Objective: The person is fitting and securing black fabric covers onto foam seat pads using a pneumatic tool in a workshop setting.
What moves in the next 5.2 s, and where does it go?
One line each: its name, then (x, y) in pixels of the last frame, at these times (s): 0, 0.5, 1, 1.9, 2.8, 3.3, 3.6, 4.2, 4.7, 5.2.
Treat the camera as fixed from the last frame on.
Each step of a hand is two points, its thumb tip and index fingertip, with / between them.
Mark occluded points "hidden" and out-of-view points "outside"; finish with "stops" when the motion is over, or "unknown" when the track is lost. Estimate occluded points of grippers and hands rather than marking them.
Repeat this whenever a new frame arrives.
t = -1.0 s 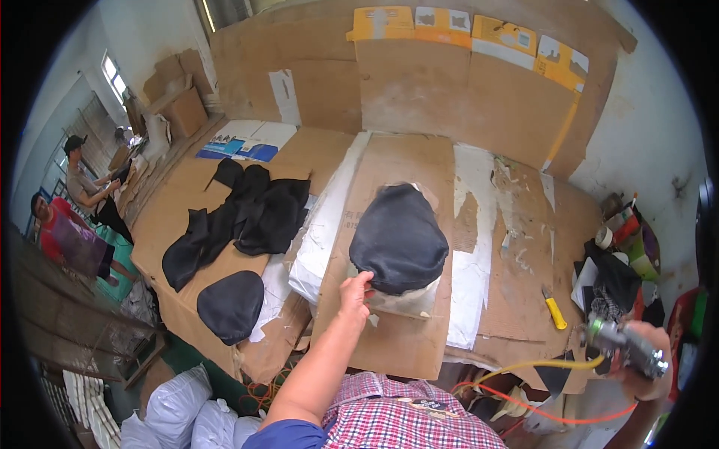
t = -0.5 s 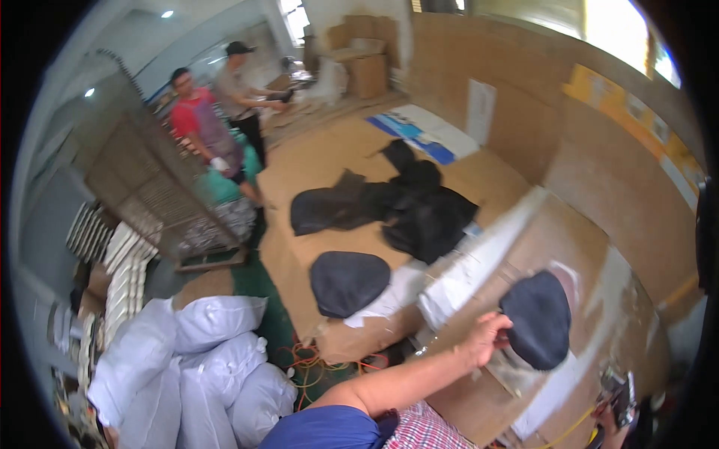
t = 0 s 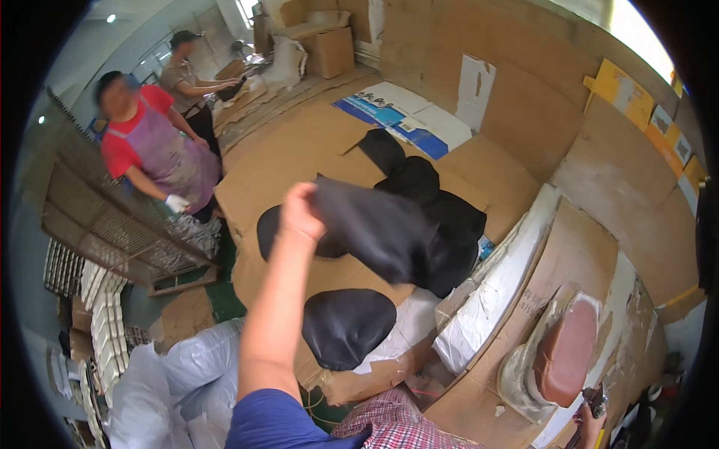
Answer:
black fabric seat cover: (376, 230) (356, 232) (356, 232) hidden hidden hidden hidden hidden hidden hidden
bunch of black fabric covers: (445, 224) (445, 224) (432, 227) (433, 252) (455, 188) (656, 374) (628, 404) stops
black fabric seat cover: hidden hidden hidden hidden (447, 282) (447, 282) (447, 282) (424, 275) (510, 328) (595, 409)
pneumatic spray gun with hoses: (594, 402) (590, 404) (590, 413) (587, 414) (579, 431) (574, 444) (589, 429) (588, 426) stops
left hand: (313, 185)/(321, 182) (357, 202)/(346, 186) (410, 200)/(407, 180) (422, 256)/(414, 228) (452, 204)/(443, 175) unknown
right hand: (588, 402)/(591, 399) (582, 405)/(589, 397) (582, 415)/(591, 402) (578, 417)/(587, 406) (573, 427)/(580, 426) (569, 446)/(581, 438) (583, 435)/(600, 426) (618, 384)/(627, 376) (521, 352)/(489, 339) (624, 393)/(620, 396)

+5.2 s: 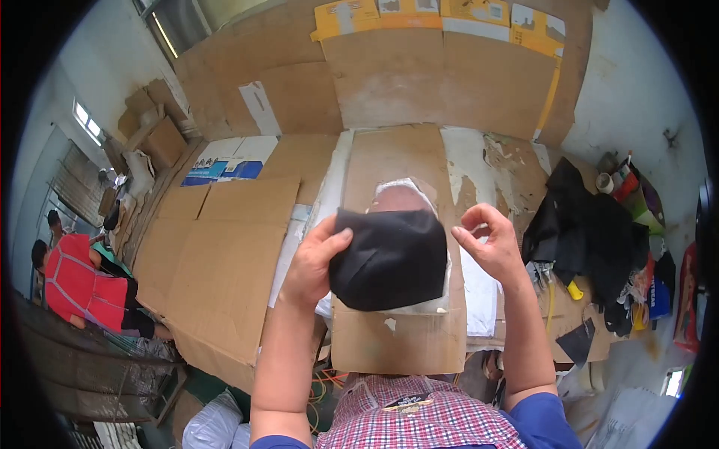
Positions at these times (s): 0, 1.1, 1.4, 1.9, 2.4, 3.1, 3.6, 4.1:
black fabric seat cover: (389, 258) (393, 257) (398, 255) (400, 248) (399, 243) (392, 247) (382, 223) hidden
pneumatic spray gun with hoses: (538, 277) (538, 277) (538, 277) (538, 277) (538, 280) (503, 300) stops
left hand: (346, 230)/(358, 215) (340, 291)/(349, 277) (332, 245)/(336, 243) (348, 215)/(334, 202) (389, 295)/(412, 277) (392, 293)/(396, 286) (387, 197)/(385, 181) (539, 260)/(543, 248)
right hand: (458, 220)/(465, 228) (450, 259)/(446, 247) (451, 249)/(456, 239) (505, 281)/(515, 265) (539, 305)/(546, 278) (481, 282)/(485, 269) (385, 279)/(414, 252) (472, 404)/(486, 400)

